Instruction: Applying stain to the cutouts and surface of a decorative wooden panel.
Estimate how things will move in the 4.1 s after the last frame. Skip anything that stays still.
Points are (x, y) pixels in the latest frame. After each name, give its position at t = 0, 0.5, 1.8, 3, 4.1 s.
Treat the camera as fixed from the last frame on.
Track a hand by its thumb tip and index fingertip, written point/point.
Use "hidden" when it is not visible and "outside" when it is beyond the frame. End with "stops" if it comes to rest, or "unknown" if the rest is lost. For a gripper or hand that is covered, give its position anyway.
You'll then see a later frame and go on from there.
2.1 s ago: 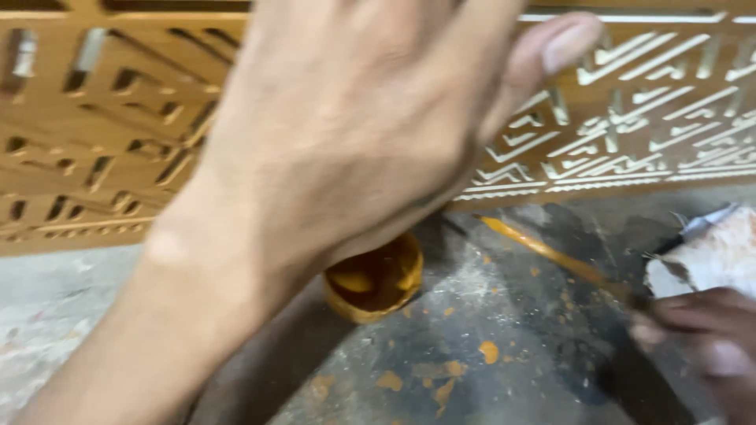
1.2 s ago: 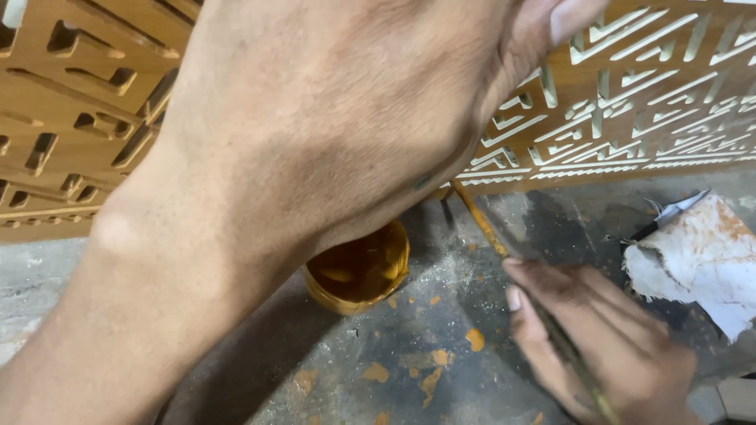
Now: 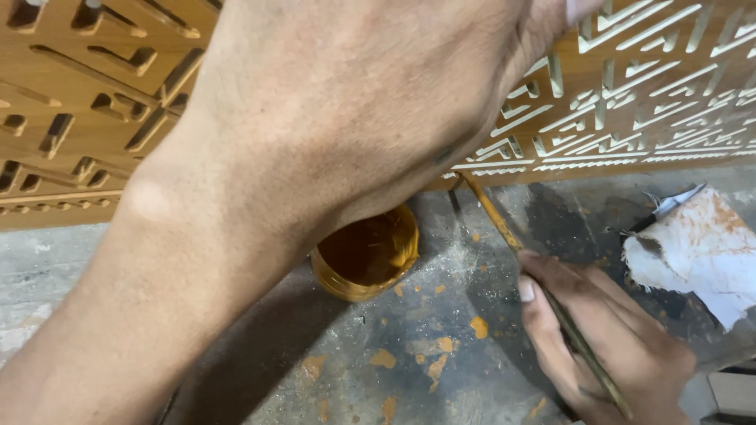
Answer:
thin paintbrush with orange-stained handle: (541, 283) (554, 285) (527, 297) (572, 232) (562, 290)
left hand: (513, 21)/(468, 8) (503, 17)/(471, 11) (490, 43)/(466, 20) (514, 28)/outside (500, 50)/outside
right hand: (526, 280)/(530, 255) (542, 294)/(546, 264) (521, 310)/(522, 276) (635, 191)/(605, 215) (551, 288)/(550, 267)

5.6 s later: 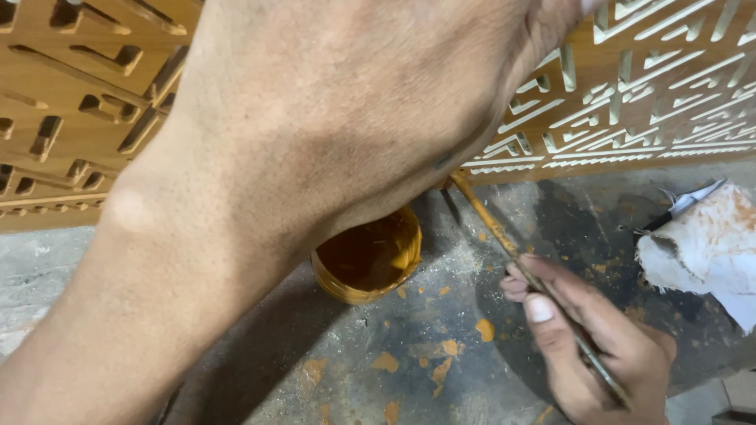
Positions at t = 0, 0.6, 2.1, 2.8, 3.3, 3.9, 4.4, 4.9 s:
thin paintbrush with orange-stained handle: (537, 283) (537, 293) (559, 293) (541, 295) (599, 268) (644, 276) (621, 285) (562, 290)
left hand: (511, 18)/outside (500, 28)/(475, 12) (478, 42)/outside (565, 7)/outside outside (546, 13)/outside (503, 6)/outside (494, 9)/outside
right hand: (535, 293)/(539, 258) (538, 303)/(536, 270) (589, 361)/(572, 305) (463, 299)/(455, 264) (649, 274)/(624, 258) (655, 295)/(647, 264) (593, 270)/(596, 248) (555, 303)/(551, 257)

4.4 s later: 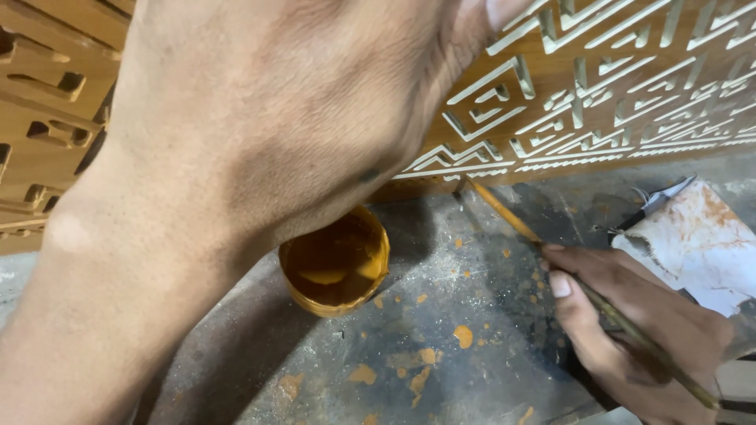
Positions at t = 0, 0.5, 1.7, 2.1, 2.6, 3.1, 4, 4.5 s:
thin paintbrush with orange-stained handle: (576, 283) (522, 291) (528, 288) (535, 278) (544, 282) (539, 276) (595, 304) (495, 301)
left hand: (416, 37)/(395, 7) (404, 41)/(387, 19) (396, 54)/(384, 40) (403, 39)/(380, 36) (431, 25)/(413, 15) (296, 75)/(292, 65) (445, 41)/outside (457, 33)/outside
right hand: (550, 270)/(553, 248) (517, 304)/(509, 259) (510, 285)/(519, 248) (520, 281)/(522, 239) (529, 294)/(532, 246) (522, 289)/(531, 240) (632, 329)/(600, 300) (408, 302)/(409, 273)

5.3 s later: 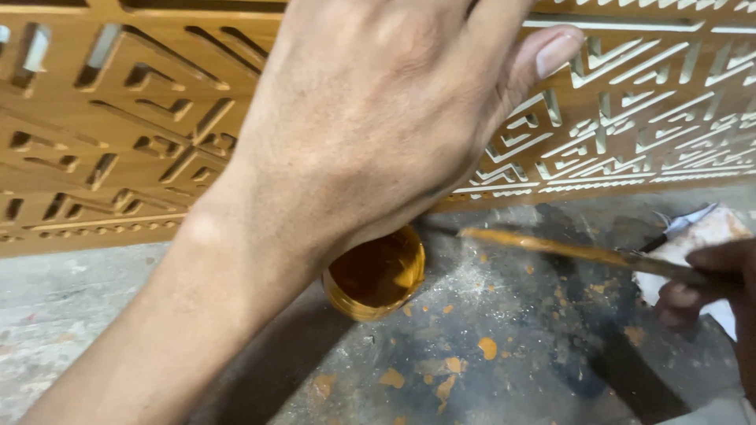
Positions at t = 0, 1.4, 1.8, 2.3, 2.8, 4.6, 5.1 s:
thin paintbrush with orange-stained handle: (632, 262) (560, 305) (559, 307) (561, 302) (542, 302) (536, 288) (540, 287)
left hand: (523, 69)/(479, 24) (492, 85)/(488, 41) (485, 84)/(475, 59) (486, 78)/(474, 61) (481, 82)/(467, 70) unknown
right hand: (702, 263)/(677, 295) (546, 292)/(552, 264) (547, 301)/(549, 275) (559, 312)/(558, 274) (540, 323)/(545, 278) (534, 304)/(536, 261) unknown

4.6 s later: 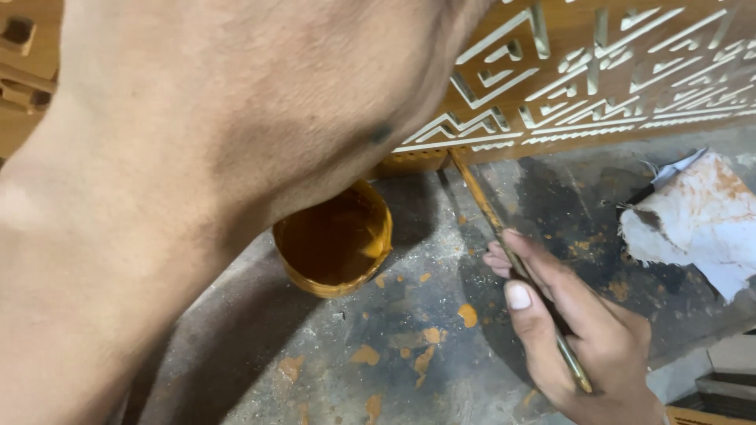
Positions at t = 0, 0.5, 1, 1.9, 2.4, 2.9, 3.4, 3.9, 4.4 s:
thin paintbrush with orange-stained handle: (517, 266) (521, 267) (527, 268) (625, 226) (629, 281) (583, 257) (591, 264) (585, 253) (592, 251)

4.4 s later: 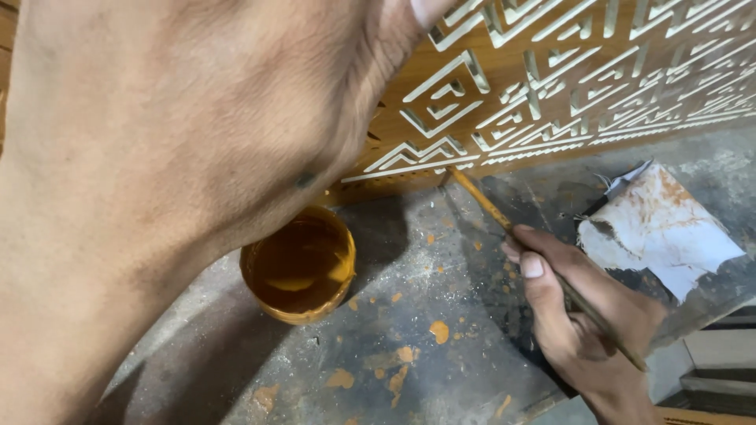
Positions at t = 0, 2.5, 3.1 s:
thin paintbrush with orange-stained handle: (540, 262) (510, 309) (512, 240)
left hand: (285, 115)/(277, 97) (360, 28)/outside (348, 31)/outside
right hand: (532, 255)/(534, 228) (641, 275)/(604, 261) (558, 217)/(531, 221)

